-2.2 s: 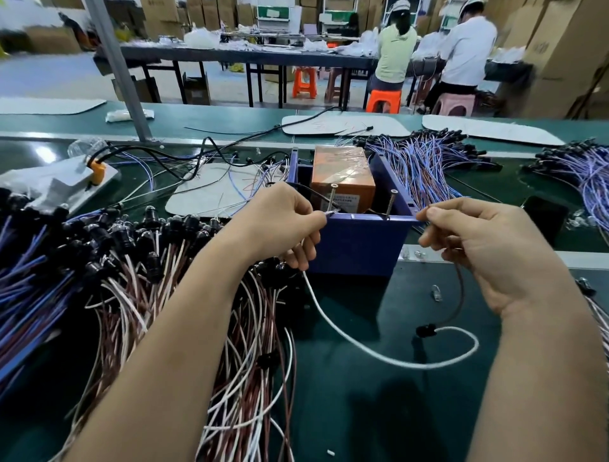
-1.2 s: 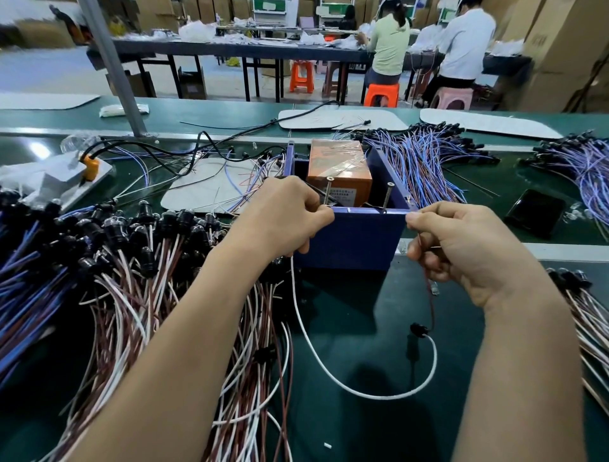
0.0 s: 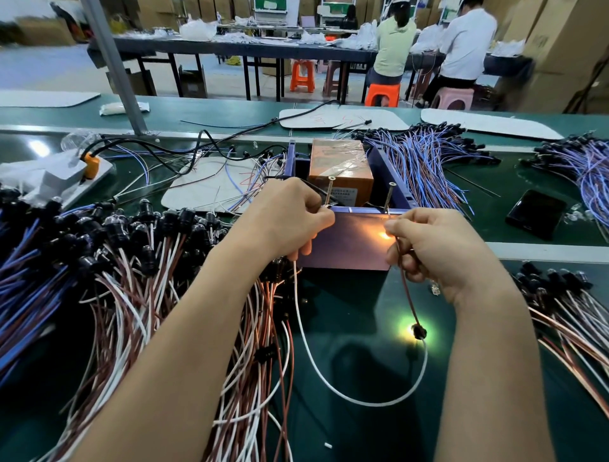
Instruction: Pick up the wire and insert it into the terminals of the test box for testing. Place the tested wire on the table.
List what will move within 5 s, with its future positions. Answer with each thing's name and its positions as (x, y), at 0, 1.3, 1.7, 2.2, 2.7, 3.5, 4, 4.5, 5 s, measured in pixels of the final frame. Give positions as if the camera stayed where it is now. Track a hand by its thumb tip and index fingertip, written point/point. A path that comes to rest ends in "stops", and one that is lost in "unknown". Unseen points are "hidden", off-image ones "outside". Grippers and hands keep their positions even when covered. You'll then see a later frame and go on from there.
white and brown wire with black lamp socket: (409, 392) (469, 417) (552, 388) (591, 364) hidden hidden hidden hidden hidden
white and brown wire with black lamp socket: hidden hidden hidden hidden (306, 315) (494, 287) (456, 191) (413, 281) (385, 299)
left hand: (321, 211)/(309, 235) (407, 351)/(400, 354) (507, 448)/(524, 450) (359, 376)/(376, 339) (298, 332)/(294, 314) (304, 387)/(297, 397) (230, 64)/(212, 85) (327, 166)/(337, 183) (325, 205)/(338, 221)
right hand: (384, 224)/(389, 232) (435, 321)/(439, 324) (533, 322)/(521, 324) (549, 297)/(545, 292) (310, 292)/(313, 300) outside (516, 248)/(535, 240) (466, 299)/(474, 232) (432, 247)/(408, 242)

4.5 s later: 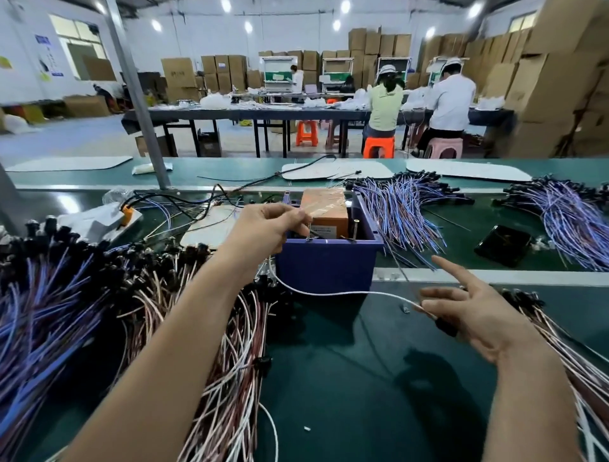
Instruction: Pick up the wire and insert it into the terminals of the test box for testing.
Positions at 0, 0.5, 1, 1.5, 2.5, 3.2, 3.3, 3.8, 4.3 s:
white and brown wire with black lamp socket: (373, 293) (341, 303) (340, 307) (344, 319) (348, 324) (350, 325) (350, 324) (358, 334) (376, 360)
left hand: (302, 208)/(310, 220) (306, 238)/(315, 249) (296, 239)/(293, 253) (302, 239)/(298, 250) (301, 242)/(297, 255) (306, 241)/(303, 258) (326, 237)/(319, 256) (364, 300)/(370, 323) (376, 330)/(381, 340)
right hand: (420, 309)/(424, 255) (392, 269)/(371, 265) (377, 269)/(370, 262) (382, 265)/(365, 256) (368, 262)/(362, 270) (368, 261)/(362, 269) (373, 258)/(365, 268) (414, 264)/(401, 274) (402, 320)/(403, 316)

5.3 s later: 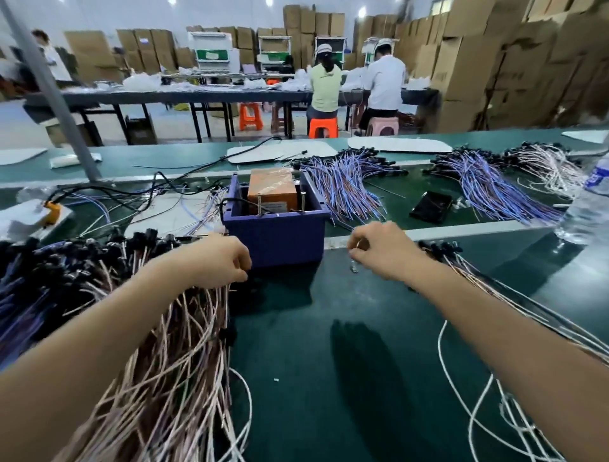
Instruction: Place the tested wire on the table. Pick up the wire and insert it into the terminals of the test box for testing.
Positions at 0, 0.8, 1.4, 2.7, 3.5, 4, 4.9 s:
white and brown wire with black lamp socket: hidden (236, 321) (286, 273) (281, 307) (315, 348) (302, 341) (306, 339)
left hand: (247, 273)/(251, 266) (238, 336)/(238, 313) (231, 319)/(238, 317) (198, 247)/(213, 233) (273, 240)/(283, 266) (253, 222)/(259, 251) (254, 225)/(257, 248)
right hand: (353, 250)/(346, 253) (223, 345)/(218, 314) (325, 246)/(324, 244) (282, 299)/(280, 295) (321, 216)/(312, 216) (302, 221)/(293, 222) (303, 227)/(295, 229)

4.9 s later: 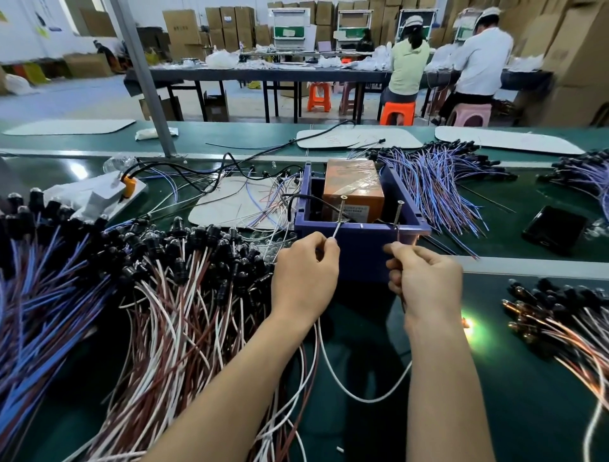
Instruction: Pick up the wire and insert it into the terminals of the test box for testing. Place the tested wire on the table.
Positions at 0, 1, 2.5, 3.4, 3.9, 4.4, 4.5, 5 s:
white and brown wire with black lamp socket: (383, 397) (382, 396) (397, 381) hidden hidden hidden hidden hidden
white and brown wire with black lamp socket: hidden hidden hidden hidden (333, 315) (381, 275) (388, 267) (399, 294)
left hand: (331, 235)/(330, 263) (332, 232)/(332, 260) (434, 304)/(427, 333) (352, 347)/(341, 311) (339, 332)/(326, 329) (341, 295)/(382, 298) (341, 277)/(392, 274) (347, 193)/(376, 201)
right hand: (391, 244)/(382, 247) (394, 240)/(384, 243) (425, 325)/(426, 322) (396, 308)/(390, 312) (327, 294)/(333, 301) (469, 283)/(481, 288) (452, 307)/(458, 309) (365, 244)/(360, 246)

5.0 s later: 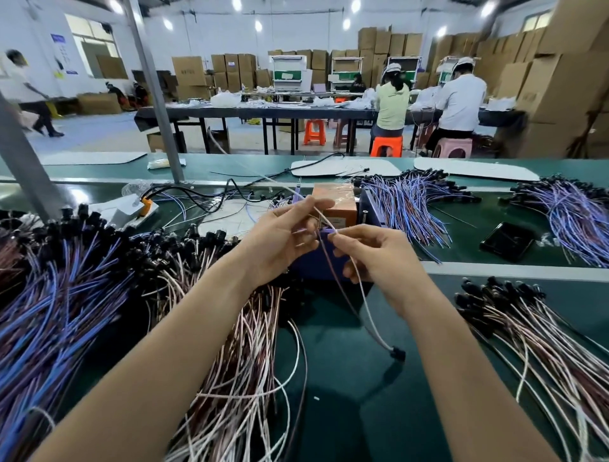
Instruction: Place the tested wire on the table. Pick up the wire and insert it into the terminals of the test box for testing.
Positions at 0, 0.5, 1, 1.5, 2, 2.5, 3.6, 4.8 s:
white and brown wire with black lamp socket: (356, 271) (369, 291) (390, 300) (393, 286) (384, 281) (365, 280) (335, 342) (335, 369)
left hand: (317, 199)/(338, 206) (317, 277)/(326, 266) (322, 278)/(329, 280) (367, 339)/(376, 337) (359, 293)/(374, 294) (297, 222)/(314, 219) (357, 245)/(364, 277) (316, 247)/(317, 254)
right hand: (332, 236)/(328, 238) (380, 228)/(381, 221) (403, 232)/(393, 232) (422, 230)/(418, 227) (423, 238)/(422, 235) (405, 267)/(397, 255) (348, 232)/(343, 238) (372, 238)/(368, 242)

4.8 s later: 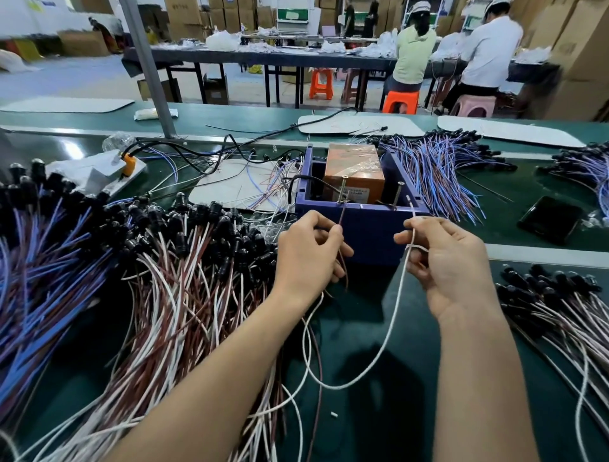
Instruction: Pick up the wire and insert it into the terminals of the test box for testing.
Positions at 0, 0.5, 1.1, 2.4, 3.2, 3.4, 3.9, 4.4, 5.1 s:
white and brown wire with black lamp socket: (357, 378) (354, 376) (351, 379) (331, 342) (330, 344) (330, 345) (331, 345) (341, 377) (396, 269)
left hand: (335, 225)/(337, 235) (333, 224)/(333, 235) (333, 222)/(333, 236) (333, 222)/(333, 235) (332, 223)/(333, 235) (332, 224)/(333, 236) (332, 223)/(332, 236) (343, 219)/(343, 232) (369, 255)/(389, 249)
right hand: (409, 219)/(405, 224) (411, 219)/(418, 214) (404, 223)/(407, 219) (399, 225)/(399, 220) (398, 224)/(396, 220) (399, 223)/(397, 219) (397, 224)/(397, 220) (389, 215)/(387, 211) (467, 176)/(465, 181)

